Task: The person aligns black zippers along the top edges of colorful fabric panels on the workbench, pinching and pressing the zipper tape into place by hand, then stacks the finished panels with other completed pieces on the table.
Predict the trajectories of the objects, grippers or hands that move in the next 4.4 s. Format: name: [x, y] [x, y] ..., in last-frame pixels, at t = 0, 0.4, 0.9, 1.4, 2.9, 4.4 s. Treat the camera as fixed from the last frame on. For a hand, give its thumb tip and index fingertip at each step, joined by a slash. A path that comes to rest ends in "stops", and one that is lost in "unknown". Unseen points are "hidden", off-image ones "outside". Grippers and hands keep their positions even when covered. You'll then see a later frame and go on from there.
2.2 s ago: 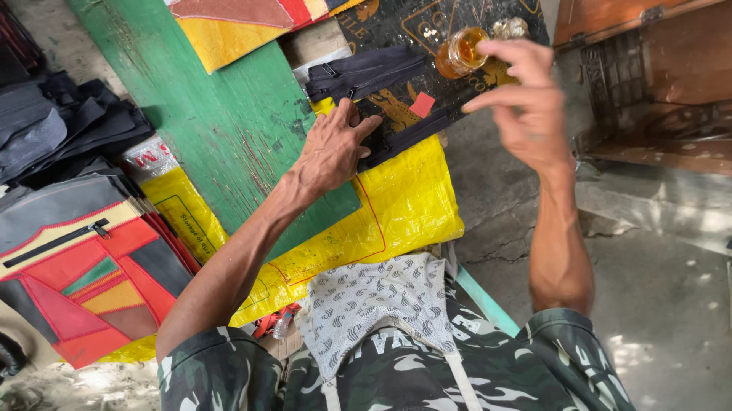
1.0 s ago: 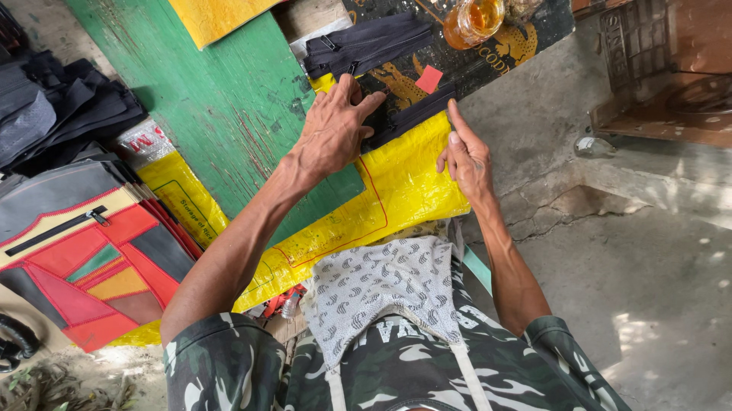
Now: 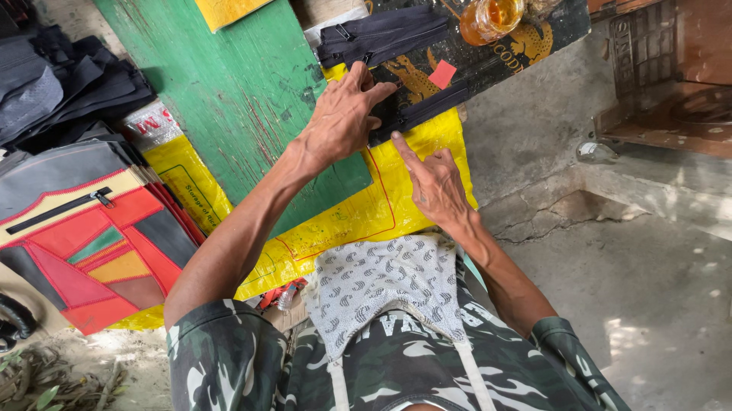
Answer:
right hand: [410, 166]/[395, 133] [417, 159]/[406, 129] [397, 173]/[385, 138] [408, 170]/[388, 137] [481, 116]/[465, 92] [472, 138]/[455, 103]

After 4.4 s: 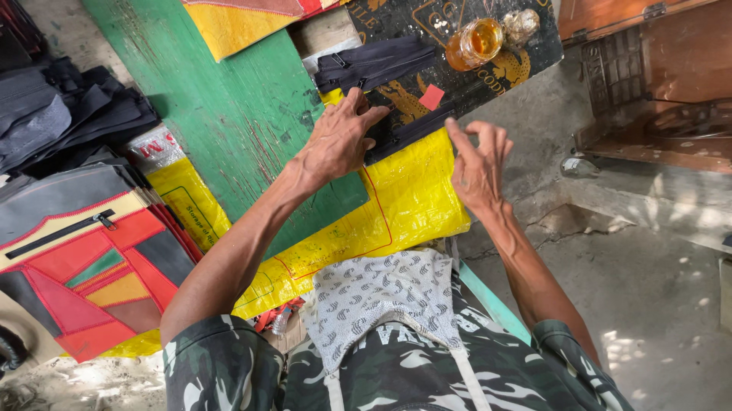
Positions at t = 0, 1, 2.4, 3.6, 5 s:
left hand: [370, 147]/[387, 107] [367, 148]/[384, 107] [371, 146]/[368, 142] [368, 148]/[366, 143] [361, 156]/[364, 148]
right hand: [462, 155]/[445, 123] [410, 178]/[391, 175] [523, 58]/[493, 60] [416, 174]/[404, 148] [484, 149]/[460, 123]

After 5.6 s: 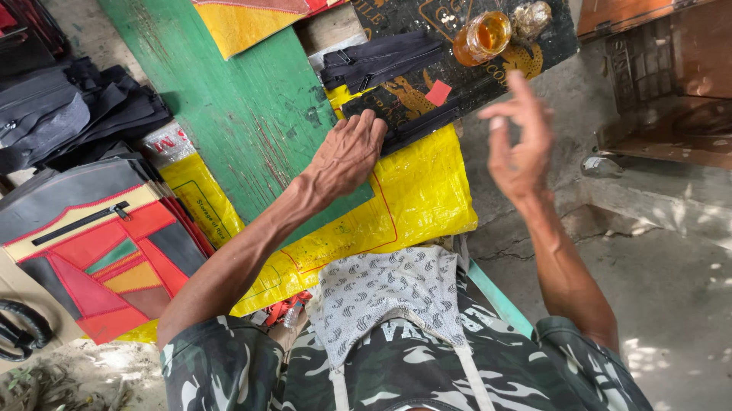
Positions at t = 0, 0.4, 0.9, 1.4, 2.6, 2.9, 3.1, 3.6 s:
black zipper: [416, 129] [402, 140] [418, 132] [406, 127] [415, 129] [415, 129] [415, 130] [419, 126]
left hand: [371, 142]/[370, 140] [369, 146]/[372, 137] [390, 152]/[390, 138] [360, 111]/[361, 87] [372, 139]/[383, 123] [387, 147]/[383, 133] [387, 153]/[384, 140] [378, 154]/[415, 130]
right hand: [500, 116]/[515, 76] [425, 134]/[412, 90] [415, 140]/[382, 91] [434, 110]/[471, 51] [449, 116]/[476, 77] [449, 115]/[475, 78] [451, 116]/[476, 77] [461, 110]/[488, 67]

